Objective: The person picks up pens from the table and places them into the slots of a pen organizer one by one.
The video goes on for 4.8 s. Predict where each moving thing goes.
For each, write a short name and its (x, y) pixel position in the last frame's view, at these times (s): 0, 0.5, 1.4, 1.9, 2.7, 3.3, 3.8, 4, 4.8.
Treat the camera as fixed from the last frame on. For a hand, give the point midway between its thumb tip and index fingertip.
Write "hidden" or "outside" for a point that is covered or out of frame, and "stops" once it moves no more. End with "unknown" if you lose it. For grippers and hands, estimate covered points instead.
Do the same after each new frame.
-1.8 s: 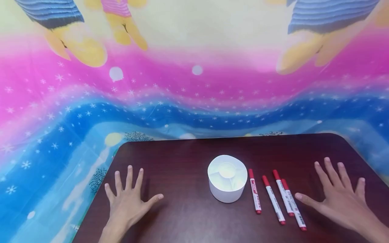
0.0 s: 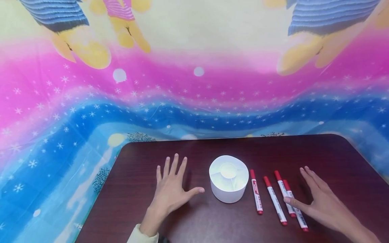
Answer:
white marker with red cap: (296, 206) (296, 206) (296, 206) (296, 206) (295, 206) (299, 201) (296, 195) (294, 193) (278, 184)
right hand: (298, 181) (296, 185) (294, 191) (295, 194) (291, 194) (296, 190) (296, 182) (294, 182) (279, 174)

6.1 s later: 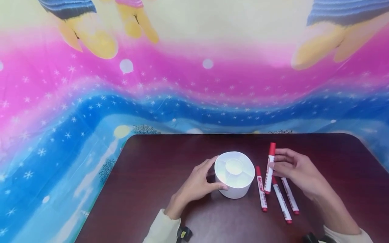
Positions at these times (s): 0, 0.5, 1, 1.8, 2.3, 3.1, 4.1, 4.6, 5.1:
white marker with red cap: (270, 168) (262, 160) (263, 159) (262, 155) (261, 152) (263, 149) (262, 149) (259, 152) (257, 153)
right hand: (273, 158) (267, 151) (266, 150) (266, 147) (265, 144) (268, 141) (268, 144) (264, 146) (262, 148)

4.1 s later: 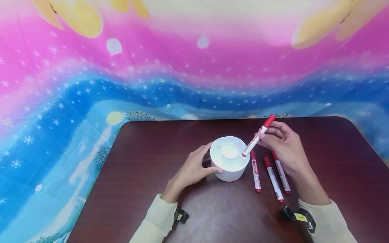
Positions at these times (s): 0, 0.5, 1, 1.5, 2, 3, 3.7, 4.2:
white marker with red cap: (258, 136) (255, 138) (254, 139) (252, 140) (249, 140) (232, 139) (222, 140) (222, 140)
right hand: (264, 130) (260, 132) (258, 134) (256, 135) (253, 135) (276, 142) (285, 156) (285, 161)

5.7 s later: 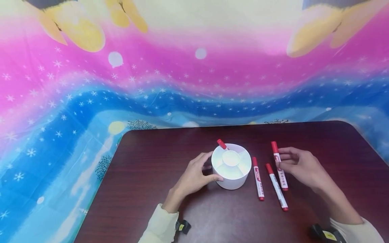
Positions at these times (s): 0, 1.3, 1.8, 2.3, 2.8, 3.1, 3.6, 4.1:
white marker with red cap: (280, 166) (265, 149) (262, 144) (261, 145) (257, 147) (255, 147) (252, 149) (251, 150)
right hand: (279, 159) (266, 139) (264, 136) (263, 137) (262, 139) (259, 140) (255, 141) (254, 144)

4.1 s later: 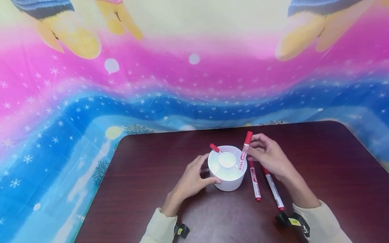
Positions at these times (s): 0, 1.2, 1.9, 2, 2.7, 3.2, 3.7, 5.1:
white marker with red cap: (216, 148) (223, 145) (214, 151) stops
white marker with red cap: (245, 151) (211, 162) (215, 171) stops
white marker with red cap: (274, 189) (274, 189) (274, 189) (274, 189) (274, 189) (273, 188) (274, 188) (260, 149)
right hand: (249, 145) (258, 147) (272, 156) (273, 158) (274, 172) (272, 177) (270, 178) (262, 140)

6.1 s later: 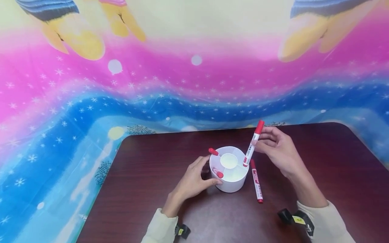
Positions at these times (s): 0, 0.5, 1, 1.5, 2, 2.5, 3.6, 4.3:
white marker with red cap: (214, 152) (214, 152) (214, 152) (214, 152) (214, 152) (214, 152) (214, 152) (214, 168)
white marker with red cap: (218, 173) (218, 173) (218, 173) (218, 173) (218, 173) (218, 173) (218, 173) (235, 178)
white marker with red cap: (253, 143) (251, 145) (249, 145) (247, 146) (244, 148) (239, 150) (237, 151) (221, 147)
right hand: (257, 137) (255, 137) (253, 138) (250, 140) (247, 142) (246, 142) (250, 141) (254, 139)

